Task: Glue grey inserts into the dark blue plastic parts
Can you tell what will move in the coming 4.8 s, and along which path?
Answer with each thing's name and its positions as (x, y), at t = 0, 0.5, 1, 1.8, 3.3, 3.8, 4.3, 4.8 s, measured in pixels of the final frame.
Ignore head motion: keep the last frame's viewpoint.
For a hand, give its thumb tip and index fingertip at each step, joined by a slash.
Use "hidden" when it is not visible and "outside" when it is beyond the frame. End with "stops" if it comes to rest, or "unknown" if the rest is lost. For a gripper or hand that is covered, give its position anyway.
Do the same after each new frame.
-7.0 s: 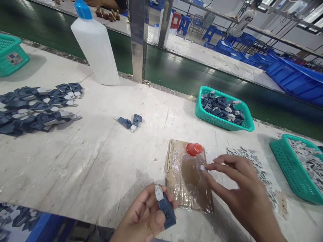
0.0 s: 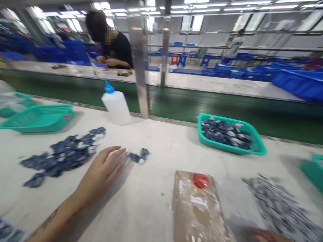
dark blue plastic part: (134, 157) (128, 162) (152, 215) hidden outside outside hidden hidden
small grey insert: hidden hidden outside (204, 211) outside outside hidden hidden
left hand: (119, 161)/(124, 151) (131, 163)/(127, 160) (155, 209)/(146, 193) unknown

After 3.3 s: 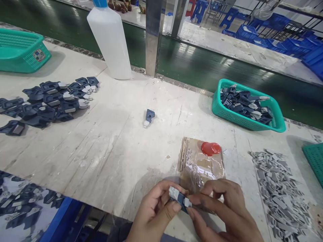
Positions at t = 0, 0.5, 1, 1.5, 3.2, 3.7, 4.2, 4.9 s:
dark blue plastic part: (180, 199) (182, 211) hidden hidden hidden hidden hidden hidden
small grey insert: (187, 202) (188, 216) hidden hidden hidden hidden hidden hidden
dark blue plastic part: (149, 117) (149, 117) (149, 117) (149, 117) hidden hidden (176, 207) (182, 211)
small grey insert: hidden hidden hidden hidden (250, 194) (215, 181) (208, 180) (216, 176)
left hand: (183, 201)/(182, 191) (182, 210)/(185, 205) unknown
right hand: (194, 205)/(194, 199) (192, 212)/(197, 202) unknown

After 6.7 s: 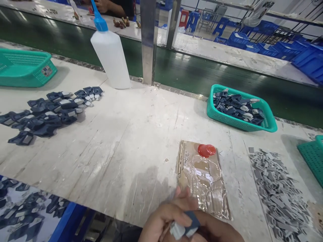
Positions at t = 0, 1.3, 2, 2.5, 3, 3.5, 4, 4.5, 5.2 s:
handful of dark blue parts: hidden hidden hidden outside outside outside outside outside (151, 105)
handful of dark blue parts: hidden hidden hidden outside outside outside outside outside (163, 104)

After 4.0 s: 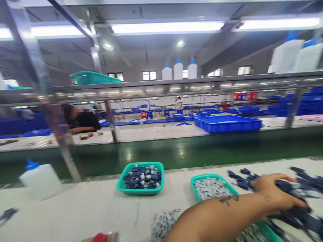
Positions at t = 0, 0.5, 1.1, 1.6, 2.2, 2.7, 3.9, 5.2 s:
handful of dark blue parts: (288, 188) (109, 169) (61, 216) hidden hidden hidden hidden hidden
handful of dark blue parts: (235, 200) (152, 172) (73, 210) hidden hidden hidden hidden hidden
handful of dark blue parts: hidden hidden hidden hidden (247, 176) hidden (282, 190) (126, 156)
handful of dark blue parts: hidden hidden hidden hidden (271, 194) (274, 204) (321, 217) (185, 162)
left hand: (312, 196)/(292, 182) (114, 171)/(117, 163) (65, 223)/(76, 207) (163, 180)/(166, 168) (245, 177)/(245, 170) unknown

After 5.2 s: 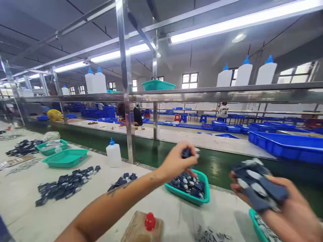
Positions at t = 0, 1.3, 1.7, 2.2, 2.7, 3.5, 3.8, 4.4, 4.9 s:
handful of dark blue parts: hidden hidden outside outside outside outside (205, 154) (113, 183) hidden
handful of dark blue parts: hidden hidden outside outside hidden hidden outside (122, 182) hidden
left hand: (202, 159)/(198, 155) (287, 208)/(295, 207) outside outside outside outside (213, 148)/(212, 146) (116, 179)/(119, 174) unknown

